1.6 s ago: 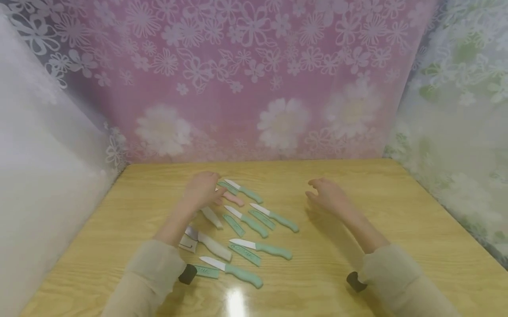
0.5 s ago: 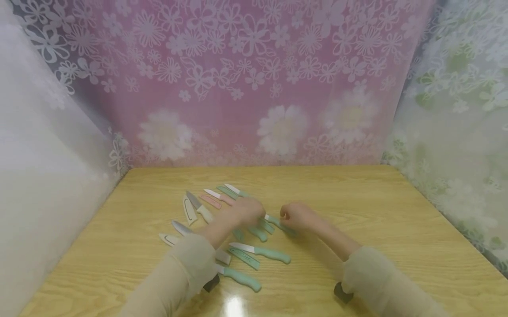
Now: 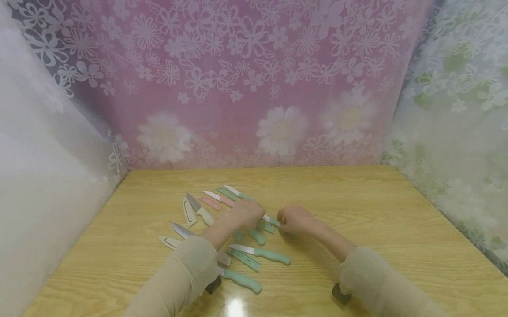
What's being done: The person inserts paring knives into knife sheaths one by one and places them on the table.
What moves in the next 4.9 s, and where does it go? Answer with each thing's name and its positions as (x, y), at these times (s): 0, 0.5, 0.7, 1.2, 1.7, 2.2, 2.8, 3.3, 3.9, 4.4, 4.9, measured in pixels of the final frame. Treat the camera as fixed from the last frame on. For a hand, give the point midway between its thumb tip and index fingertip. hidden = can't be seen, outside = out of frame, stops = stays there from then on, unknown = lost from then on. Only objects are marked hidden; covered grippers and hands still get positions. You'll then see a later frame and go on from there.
mint green paring knife: (275, 224) (284, 223) (290, 220) (293, 225) (291, 225) (288, 225) (285, 228) (282, 230) (278, 231) (275, 228) (274, 224)
mint green knife sheath: (265, 226) (264, 225) (261, 217) (251, 213) (249, 217) (248, 220) (248, 225) (247, 229) (248, 231) (248, 227) (252, 225)
left hand: (262, 222) (263, 221) (260, 216) (254, 210) (252, 214) (250, 217) (252, 220) (252, 225) (252, 226) (252, 224) (254, 222)
right hand: (286, 225) (292, 224) (297, 223) (301, 229) (298, 227) (296, 227) (292, 229) (288, 232) (284, 232) (281, 229) (279, 227)

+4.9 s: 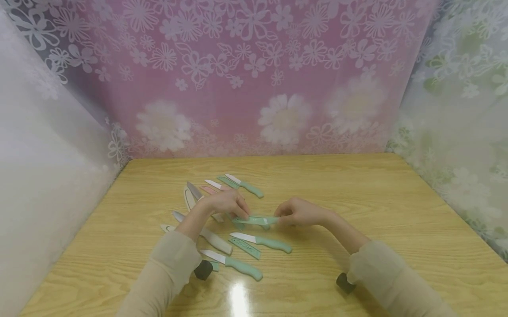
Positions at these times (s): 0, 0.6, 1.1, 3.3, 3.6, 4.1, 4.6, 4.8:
mint green paring knife: (275, 220) (278, 215) (308, 201) hidden (385, 199) stops
mint green knife sheath: (252, 220) (256, 216) (282, 196) hidden (377, 186) stops
mint green knife sheath: (245, 248) (245, 248) (245, 248) (245, 258) (246, 256) (247, 218) (246, 204) (241, 198)
left hand: (255, 217) (257, 212) (251, 224) (241, 252) (242, 250) (248, 223) (250, 202) (247, 195)
right hand: (281, 222) (285, 216) (315, 203) unknown

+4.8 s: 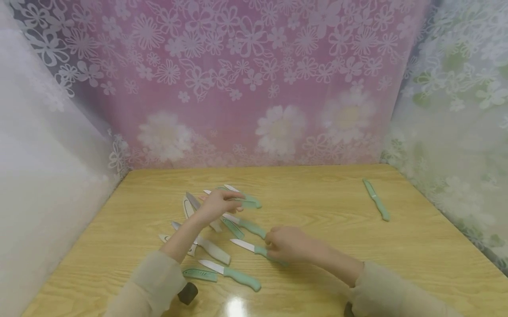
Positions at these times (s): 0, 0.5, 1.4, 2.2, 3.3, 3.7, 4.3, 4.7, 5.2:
mint green paring knife: (260, 251) (261, 251) (265, 224) (265, 222) (267, 221) (268, 221) (268, 221) (272, 223) (272, 216)
mint green knife sheath: (243, 203) (236, 196) (233, 192) (235, 194) (248, 199) (251, 201) (255, 204) (261, 204) (257, 201)
left hand: (249, 200) (244, 192) (239, 185) (242, 187) (253, 192) (257, 194) (263, 198) (268, 199) (257, 194)
right hand: (274, 250) (272, 254) (270, 229) (271, 227) (271, 225) (272, 224) (271, 223) (272, 221) (278, 224)

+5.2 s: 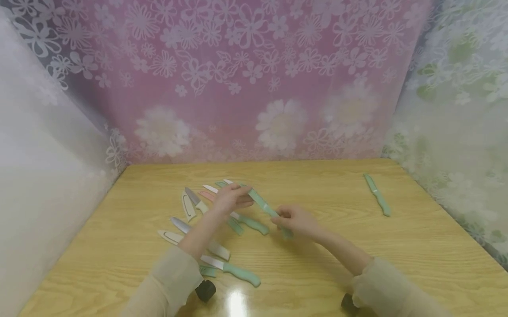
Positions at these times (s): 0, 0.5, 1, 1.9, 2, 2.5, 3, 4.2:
mint green paring knife: (272, 213) (304, 197) (350, 191) (364, 199) stops
mint green knife sheath: (257, 198) (292, 181) (344, 178) (361, 186) stops
mint green knife sheath: (234, 225) (234, 225) (234, 225) (227, 228) (228, 228) (226, 227) (226, 213) (218, 187)
left hand: (257, 190) (245, 207) (237, 222) (236, 222) (236, 222) (234, 223) (233, 216) (233, 185)
right hand: (278, 221) (311, 207) (355, 199) (371, 205) (371, 205) (372, 206) (371, 205) (293, 205)

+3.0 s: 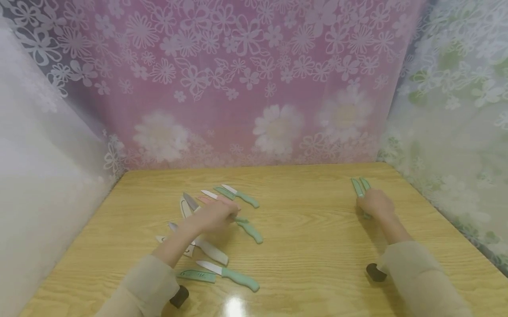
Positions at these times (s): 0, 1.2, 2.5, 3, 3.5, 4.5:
mint green paring knife: (244, 225) (244, 225) (253, 226) (256, 214) stops
mint green knife sheath: (236, 218) (225, 193) (221, 191) (221, 191) (225, 192) (229, 193)
left hand: (236, 221) (235, 190) (232, 186) (230, 186) (232, 186) (236, 186)
right hand: (368, 204) (294, 208) (262, 231) (263, 221) stops

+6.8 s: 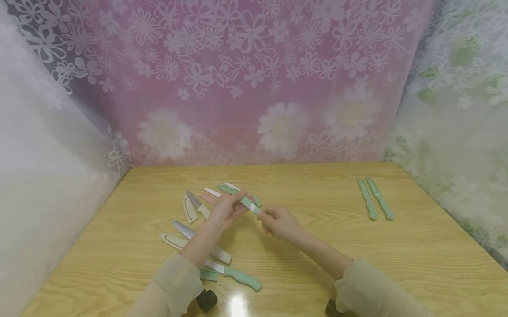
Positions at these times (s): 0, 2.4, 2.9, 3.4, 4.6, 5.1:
mint green paring knife: (260, 214) (401, 200) hidden hidden (393, 203) (393, 203)
mint green knife sheath: (244, 200) (394, 187) hidden hidden (385, 191) (385, 191)
mint green knife sheath: (206, 276) (201, 276) (201, 278) (201, 281) (198, 227) (202, 204)
left hand: (252, 193) (196, 274) (194, 275) (192, 278) (208, 224) (213, 202)
right hand: (264, 219) (408, 209) unknown

